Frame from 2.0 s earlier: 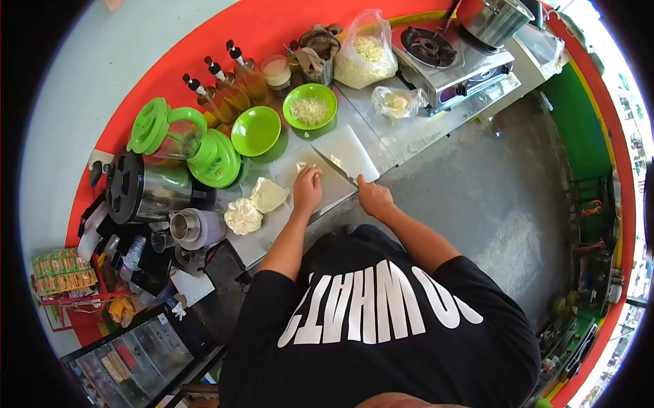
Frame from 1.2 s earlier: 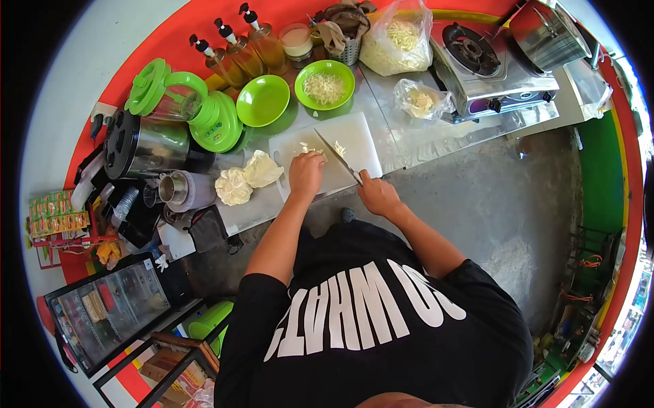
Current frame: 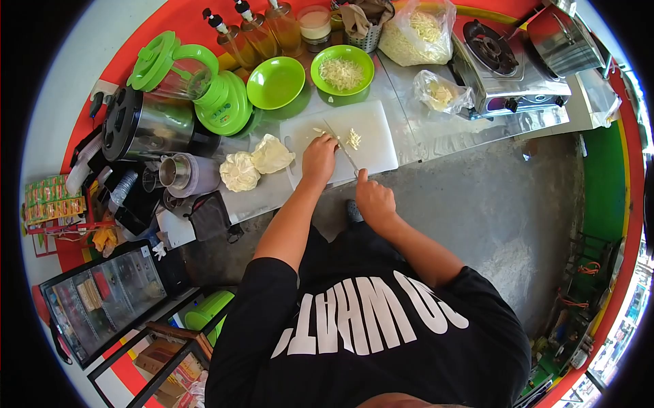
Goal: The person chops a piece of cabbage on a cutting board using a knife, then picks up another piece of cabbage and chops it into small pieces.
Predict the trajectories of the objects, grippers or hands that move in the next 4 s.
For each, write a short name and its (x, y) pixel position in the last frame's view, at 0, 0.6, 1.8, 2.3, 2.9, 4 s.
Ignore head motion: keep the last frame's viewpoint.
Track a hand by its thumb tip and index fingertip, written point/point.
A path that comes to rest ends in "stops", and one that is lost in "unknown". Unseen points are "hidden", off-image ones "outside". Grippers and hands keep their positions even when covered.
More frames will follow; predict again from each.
right hand: (365, 187)/(366, 172) (363, 183)/(368, 180) (356, 178)/(360, 175) (355, 177)/(358, 172) (352, 183)/(356, 174) (349, 177)/(352, 173)

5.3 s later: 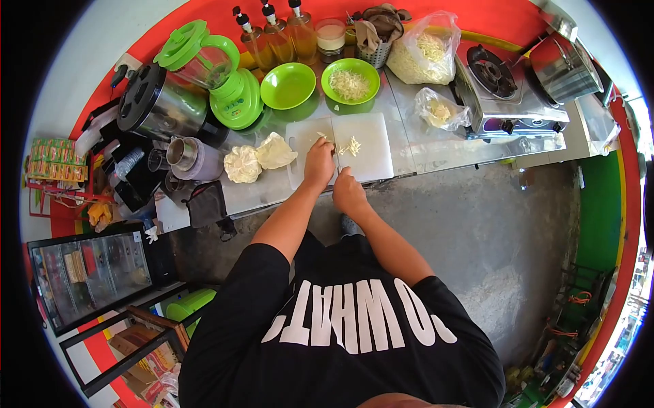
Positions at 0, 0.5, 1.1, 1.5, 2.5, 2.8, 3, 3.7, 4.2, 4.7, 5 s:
kitchen knife: (337, 155) (349, 143) (339, 142) (343, 121) (343, 137) (350, 155) (350, 160) (348, 161) stops
left hand: (329, 153)/(333, 151) (326, 155)/(328, 152) (333, 153)/(332, 148) (329, 153)/(331, 149) (328, 162)/(335, 156) (338, 164)/(335, 160) (340, 164)/(341, 160) stops
right hand: (339, 185)/(346, 176) (355, 175)/(362, 169) (353, 167)/(357, 160) (342, 157)/(347, 154) (352, 163)/(360, 163) (365, 182)/(374, 181) (365, 187)/(374, 187) (366, 189)/(370, 186) (362, 188)/(366, 181) (359, 189)/(363, 184) (357, 189)/(361, 184)

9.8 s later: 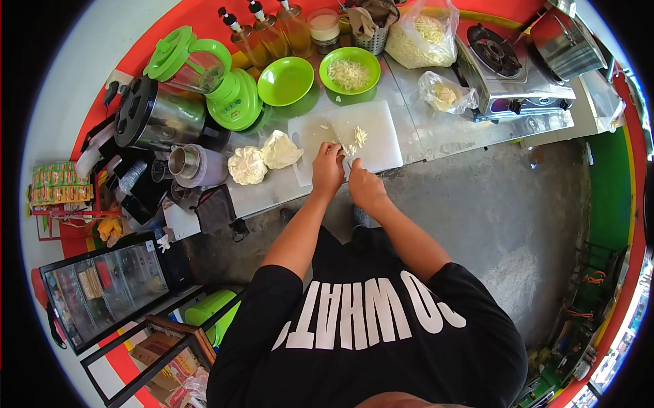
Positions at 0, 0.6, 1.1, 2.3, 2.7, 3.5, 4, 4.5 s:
left hand: (342, 155)/(343, 149) (339, 157)/(341, 154) (339, 157)/(340, 155) (329, 165)/(332, 152) (329, 160)/(330, 157) (330, 154)/(325, 145) (331, 155)/(329, 147) (330, 155)/(327, 155)
right hand: (357, 180)/(360, 172) (359, 186)/(363, 177) (356, 183)/(360, 173) (348, 183)/(360, 180) (340, 186)/(352, 184) (357, 174)/(360, 167) (355, 173)/(358, 163) (344, 168)/(356, 161)

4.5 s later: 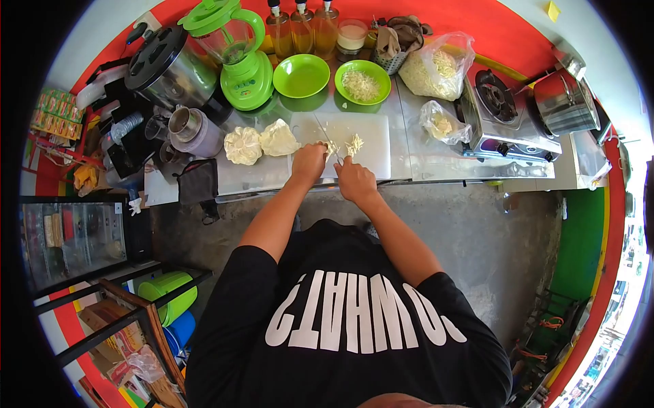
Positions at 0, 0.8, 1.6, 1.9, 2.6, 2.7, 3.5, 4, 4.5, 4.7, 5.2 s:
kitchen knife: (331, 145) (330, 146) (330, 145) (330, 147) (329, 143) (330, 147) (330, 144) (340, 155) (336, 154) (335, 149) (336, 146)
right hand: (338, 169)/(349, 166) (347, 186)/(342, 158) (345, 187)/(342, 160) (345, 188)/(344, 160) (343, 181)/(341, 153) (346, 189)/(345, 162) (346, 179)/(347, 155) (355, 185)/(359, 172) (350, 185)/(356, 181) (347, 179)/(354, 177) (353, 177)/(356, 167)

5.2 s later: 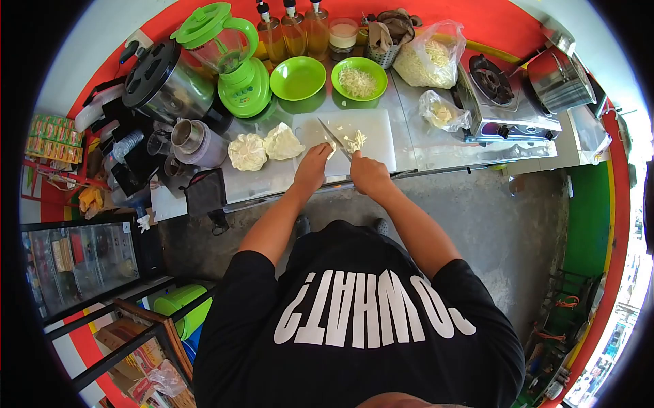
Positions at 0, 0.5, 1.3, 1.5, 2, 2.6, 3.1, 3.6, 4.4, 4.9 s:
right hand: (360, 172)/(361, 162) (354, 175)/(357, 166) (353, 177)/(356, 166) (350, 178)/(354, 166) (348, 175)/(353, 160) (344, 180)/(351, 162) (344, 176)/(349, 161) (344, 178)/(350, 160) stops

